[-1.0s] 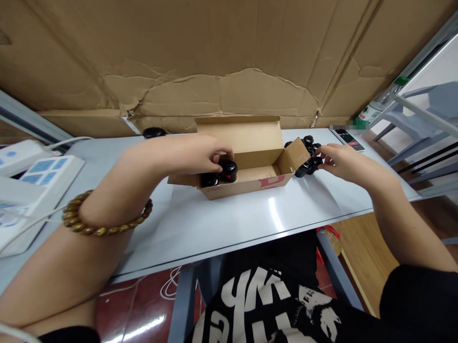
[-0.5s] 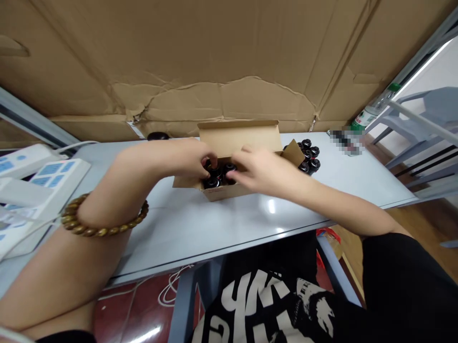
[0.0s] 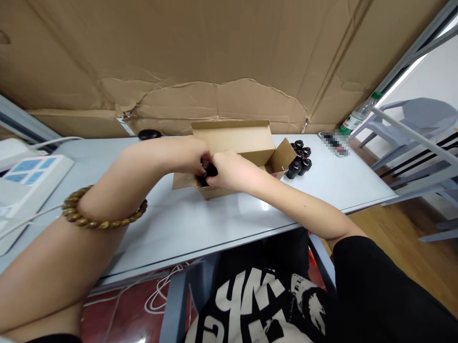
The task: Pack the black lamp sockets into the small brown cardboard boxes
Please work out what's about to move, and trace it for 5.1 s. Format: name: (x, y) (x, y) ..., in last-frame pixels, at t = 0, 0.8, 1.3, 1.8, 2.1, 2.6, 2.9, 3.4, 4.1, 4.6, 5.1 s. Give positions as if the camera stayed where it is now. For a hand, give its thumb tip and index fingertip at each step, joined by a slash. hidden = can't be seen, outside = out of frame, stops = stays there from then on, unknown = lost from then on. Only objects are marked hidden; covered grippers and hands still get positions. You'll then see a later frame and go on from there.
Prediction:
small brown cardboard box: (240, 167) (240, 167) (240, 167) (240, 167) (240, 167) (240, 167) (240, 167) (240, 167) (242, 169) (209, 178) (116, 201)
pair of black lamp sockets: (213, 170) (220, 164) (307, 138) (314, 166) (312, 162) (312, 165) (313, 166) (313, 166) (313, 166) (313, 166) hidden
black lamp socket: (203, 177) (206, 175) (209, 175) (215, 174) (218, 173) (217, 174) (215, 176) (237, 159) (329, 158) (304, 178) (291, 171)
right hand: (206, 181)/(208, 179) (219, 167)/(216, 164) (315, 127)/(308, 115) (314, 165)/(309, 150) (311, 163)/(308, 152) (317, 157)/(312, 153) (320, 155)/(316, 153) (338, 146)/(329, 149) (323, 165)/(330, 152) (305, 179)/(300, 173) (290, 166)/(283, 165)

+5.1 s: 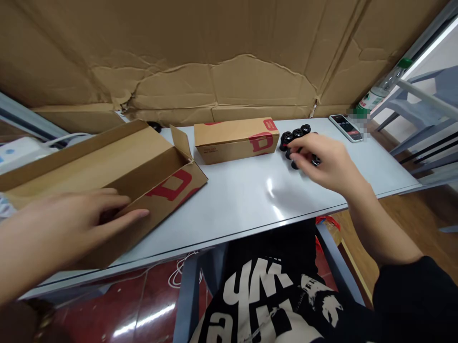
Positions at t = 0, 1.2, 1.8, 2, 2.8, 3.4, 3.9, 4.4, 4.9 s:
small brown cardboard box: (118, 195) hidden (49, 180) stops
small brown cardboard box: (236, 140) (234, 144) (240, 163) (239, 161) (234, 163) (234, 164) (233, 168) stops
black lamp socket: hidden hidden (262, 156) (262, 156) (261, 156) (268, 133) (311, 163) (308, 165) hidden
right hand: (295, 155)/(287, 154) (237, 144)/(235, 139) (248, 115)/(254, 126) (255, 119)/(252, 133) (268, 157)/(265, 157) (277, 135)/(270, 120) (313, 165)/(305, 159) unknown

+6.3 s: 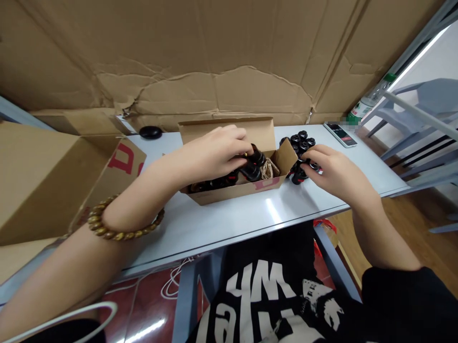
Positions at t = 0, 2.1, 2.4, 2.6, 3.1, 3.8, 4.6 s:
pair of black lamp sockets: (251, 162) (311, 179) stops
pair of black lamp sockets: hidden hidden hidden (206, 178) (209, 174) (281, 156) (330, 166)
right hand: (304, 163)/(300, 166) (308, 185)/(304, 169) (314, 184)/(313, 164) (316, 181)/(309, 164) (269, 178)/(262, 177) (294, 143)/(285, 134) (323, 166)/(329, 164)

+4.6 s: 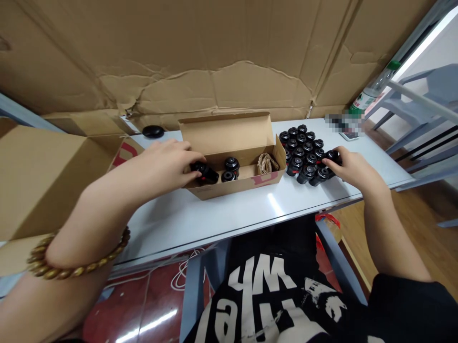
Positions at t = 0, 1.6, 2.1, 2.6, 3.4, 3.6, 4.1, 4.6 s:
bunch of black lamp sockets: (230, 170) hidden hidden (205, 164) (336, 126) (332, 131) (325, 143) (325, 143)

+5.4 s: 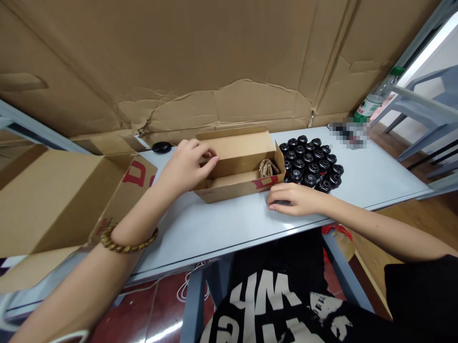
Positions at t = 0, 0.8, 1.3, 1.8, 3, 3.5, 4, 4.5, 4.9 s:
small brown cardboard box: (238, 172) (236, 167) (236, 167) (236, 167) (236, 167) (236, 167) (234, 163) (236, 163) (239, 165)
black lamp socket: hidden hidden hidden hidden hidden hidden (287, 175) (281, 187) (225, 153)
left hand: (216, 159)/(213, 161) (242, 161)/(240, 166) (253, 143)/(245, 149) (234, 172)/(226, 178) (211, 147)/(211, 159) (197, 141)/(205, 151) (198, 148)/(195, 142) (201, 152)/(192, 141) (207, 151)/(209, 152)
right hand: (269, 207)/(271, 210) (98, 319)/(87, 318) unknown

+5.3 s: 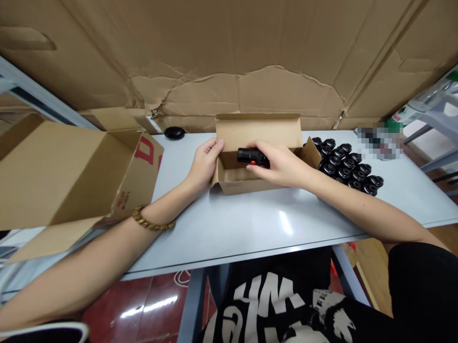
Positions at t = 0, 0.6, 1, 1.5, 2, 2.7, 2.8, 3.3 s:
small brown cardboard box: (260, 163) (265, 165) (260, 164) (258, 167) (256, 170) (258, 175) (258, 175) (262, 173)
black lamp socket: (253, 157) (257, 158) (263, 152) (256, 173) (255, 176) (247, 180) (248, 180) (252, 175)
left hand: (227, 138)/(228, 149) (233, 139)/(240, 155) (226, 137)/(236, 149) unknown
right hand: (249, 167)/(244, 156) (252, 171)/(244, 153) (256, 162)/(250, 148) (256, 183)/(242, 167) (249, 187)/(237, 171) (243, 192)/(239, 179) (241, 192)/(239, 179) (248, 184)/(244, 170)

